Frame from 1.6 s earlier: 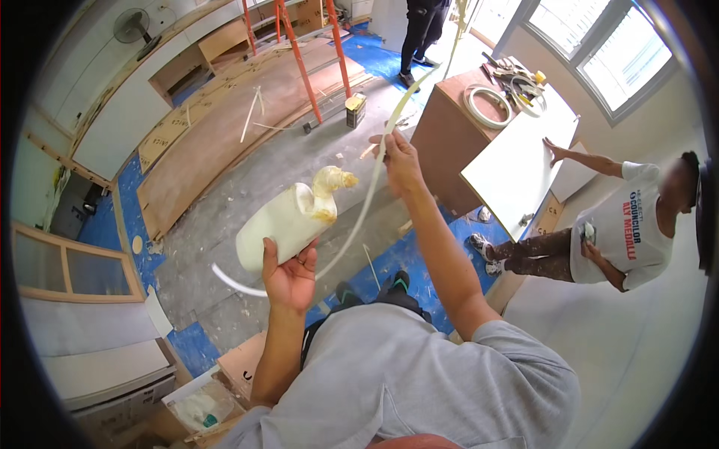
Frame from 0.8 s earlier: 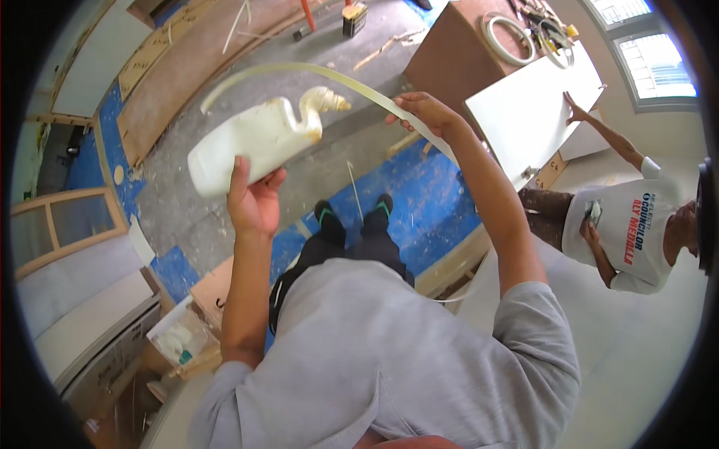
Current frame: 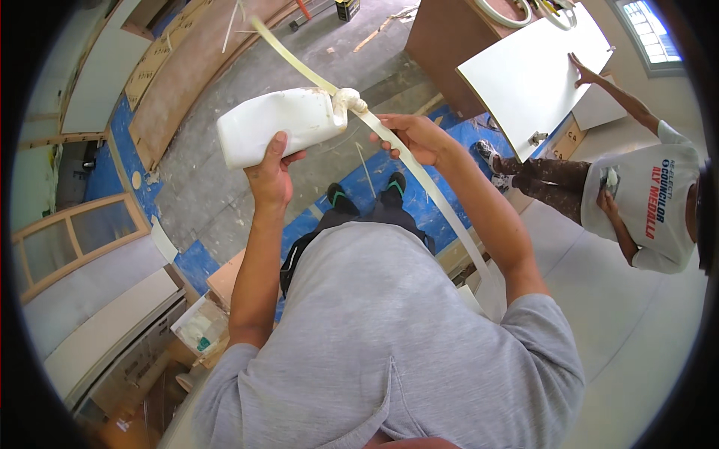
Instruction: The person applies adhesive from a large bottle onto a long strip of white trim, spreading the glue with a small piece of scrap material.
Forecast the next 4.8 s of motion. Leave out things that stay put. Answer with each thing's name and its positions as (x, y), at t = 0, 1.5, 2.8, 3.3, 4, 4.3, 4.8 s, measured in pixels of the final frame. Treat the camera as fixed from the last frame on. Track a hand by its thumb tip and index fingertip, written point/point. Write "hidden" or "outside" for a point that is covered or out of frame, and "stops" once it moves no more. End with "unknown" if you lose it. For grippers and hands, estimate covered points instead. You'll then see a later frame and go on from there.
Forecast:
large white glue bottle: (283, 123) (301, 81) (362, 95) (338, 66) (310, 44) (303, 37) (317, 28)
long white trim strip: (398, 146) (420, 121) (455, 132) (446, 114) (437, 106) (438, 104) (434, 99)
left hand: (281, 132)/(265, 117) (299, 89)/(281, 65) (364, 103)/(345, 79) (341, 73)/(323, 52) (311, 52)/(299, 33) (308, 48)/(295, 29) (324, 42)/(310, 23)
right hand: (385, 119)/(370, 120) (420, 100)/(395, 91) (453, 118)/(432, 94) (448, 107)/(426, 79) (440, 98)/(426, 64) (440, 95)/(428, 60) (437, 93)/(425, 59)

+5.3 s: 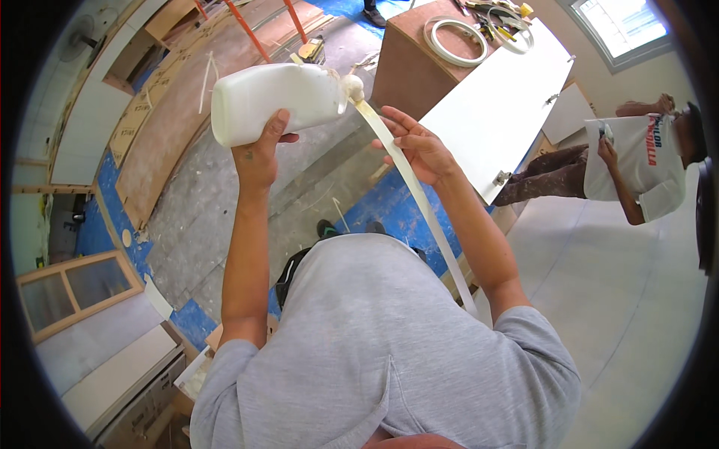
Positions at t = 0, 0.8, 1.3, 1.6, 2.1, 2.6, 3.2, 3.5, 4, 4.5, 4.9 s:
large white glue bottle: (279, 100) (284, 109) (284, 111) (282, 105) (278, 112) (278, 115) (269, 118) (259, 115) (268, 116) (241, 113) (220, 141)
long white trim strip: (394, 150) (394, 145) (393, 144) (390, 143) (387, 148) (388, 149) (388, 153) (386, 150) (377, 151) (372, 142) (347, 165)
left hand: (284, 112)/(274, 94) (284, 118)/(272, 96) (285, 120)/(273, 97) (287, 115)/(278, 95) (283, 121)/(274, 100) (281, 127)/(270, 104) (267, 127)/(257, 104) (257, 125)/(247, 104) (268, 126)/(257, 105) (231, 127)/(224, 112) (211, 154)/(213, 145)
right hand: (398, 144)/(383, 111) (397, 134)/(384, 102) (394, 129)/(384, 99) (398, 131)/(383, 98) (396, 134)/(380, 102) (395, 138)/(380, 101) (395, 141)/(380, 104) (394, 139)/(377, 103) (383, 137)/(370, 103) (376, 135)/(364, 109) (359, 155)/(345, 140)

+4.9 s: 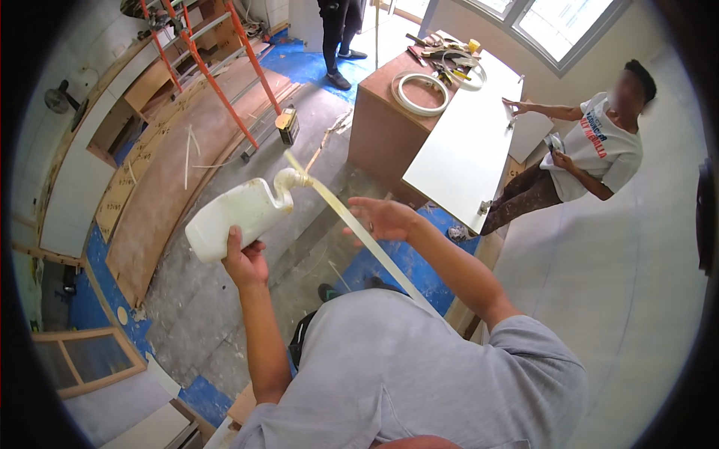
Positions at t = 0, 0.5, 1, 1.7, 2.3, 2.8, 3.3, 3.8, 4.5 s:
large white glue bottle: (238, 216) (237, 226) (259, 224) (274, 188) (269, 180) (280, 175) (276, 166) (278, 160) (267, 168)
long white trim strip: (356, 226) (368, 245) (394, 225) (387, 198) (383, 194) (386, 189) (387, 185) (385, 187) (373, 183)
left hand: (233, 228)/(230, 219) (231, 239)/(229, 229) (255, 234)/(247, 221) (279, 201)/(266, 181) (275, 194)/(259, 173) (278, 183)/(262, 158) (279, 175)/(261, 150) (284, 171)/(268, 150) (264, 175)/(253, 157)
right hand: (366, 215)/(349, 205) (369, 249)/(355, 239) (389, 233)/(388, 210) (374, 202)/(378, 191) (371, 198)/(374, 184) (372, 191)/(374, 176) (372, 190)/(377, 172) (372, 193)/(375, 175) (366, 189)/(373, 167)

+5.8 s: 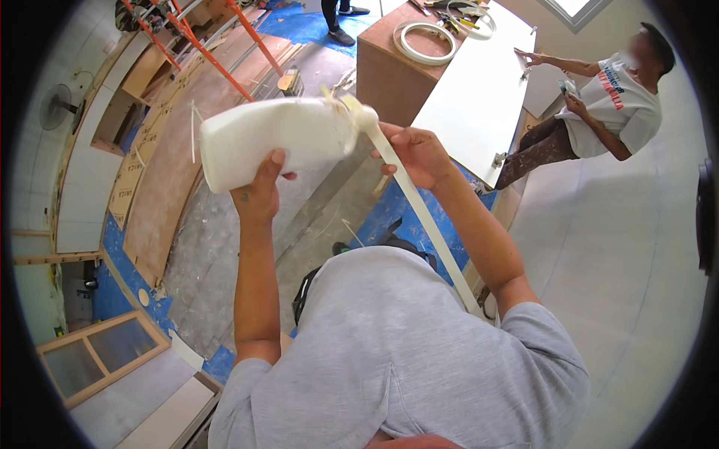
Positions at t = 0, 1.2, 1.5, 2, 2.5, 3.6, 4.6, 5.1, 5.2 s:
large white glue bottle: (277, 137) (259, 128) (256, 122) (282, 138) (285, 138) (268, 132) (274, 128) (278, 126) (282, 133)
left hand: (278, 145)/(261, 123) (257, 134)/(244, 116) (257, 129)/(243, 113) (282, 147)/(265, 122) (288, 147)/(275, 127) (271, 138)/(252, 113) (275, 139)/(256, 112) (284, 134)/(267, 111) (285, 139)/(269, 114)
right hand: (397, 138)/(365, 125) (395, 107)/(360, 125) (398, 105)/(362, 122) (404, 90)/(356, 108) (406, 92)/(362, 107) (412, 93)/(366, 106) (411, 86)/(363, 100) stops

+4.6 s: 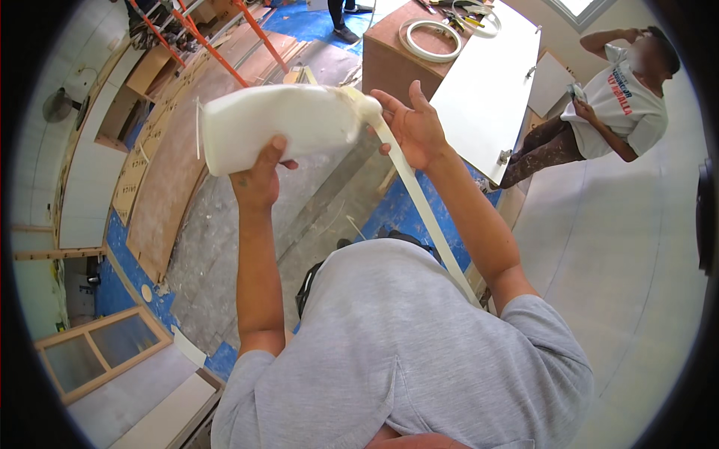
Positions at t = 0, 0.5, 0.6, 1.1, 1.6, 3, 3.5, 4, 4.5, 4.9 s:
large white glue bottle: (281, 123) (285, 121) (289, 128) (272, 131) (278, 147) (296, 128) (303, 110) (286, 66) (284, 42) (287, 46)
long white trim strip: (397, 155) (392, 157) (395, 161) (391, 156) (393, 165) (404, 157) (406, 140) (397, 95) (389, 75) (388, 79)
left hand: (282, 134)/(262, 107) (291, 129)/(273, 106) (292, 134)/(276, 109) (278, 143)/(260, 119) (280, 155)/(263, 130) (299, 137)/(282, 113) (305, 117)/(286, 94) (288, 73)/(273, 58) (289, 49)/(273, 34) (292, 54)/(278, 37)
right hand: (418, 82)/(369, 97) (415, 82)/(365, 97) (416, 81)/(366, 96) (414, 85)/(369, 101) (423, 80)/(372, 93) (437, 80)/(383, 78) (436, 66)/(384, 64) (423, 28)/(372, 29) (410, 12)/(363, 11) (412, 18)/(365, 15)

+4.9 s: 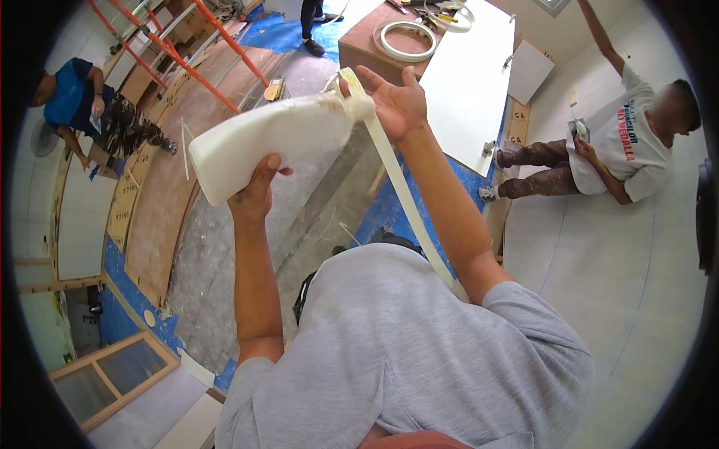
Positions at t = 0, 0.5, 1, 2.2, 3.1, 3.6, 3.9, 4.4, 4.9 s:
large white glue bottle: (270, 141) (268, 127) (257, 132) (255, 143) (277, 119) (191, 147) (196, 166) (231, 102) (260, 41)
long white trim strip: (383, 146) (381, 138) (381, 135) (370, 143) (383, 135) (428, 77) (471, 47) (476, 45) (462, 79)
left hand: (277, 157)/(256, 125) (274, 143)/(258, 115) (263, 147)/(249, 120) (260, 157)/(243, 127) (273, 129)/(257, 108) (186, 172)/(189, 149) (195, 191)/(194, 166) (222, 119)/(223, 107) (245, 44)/(250, 44)
right hand: (410, 69)/(355, 67) (409, 67)/(358, 61) (411, 64)/(360, 56) (410, 72)/(350, 67) (413, 70)/(364, 71) (437, 35)/(398, 34) (484, 11)/(448, 1) (491, 18)/(465, 11) (472, 64)/(462, 63)

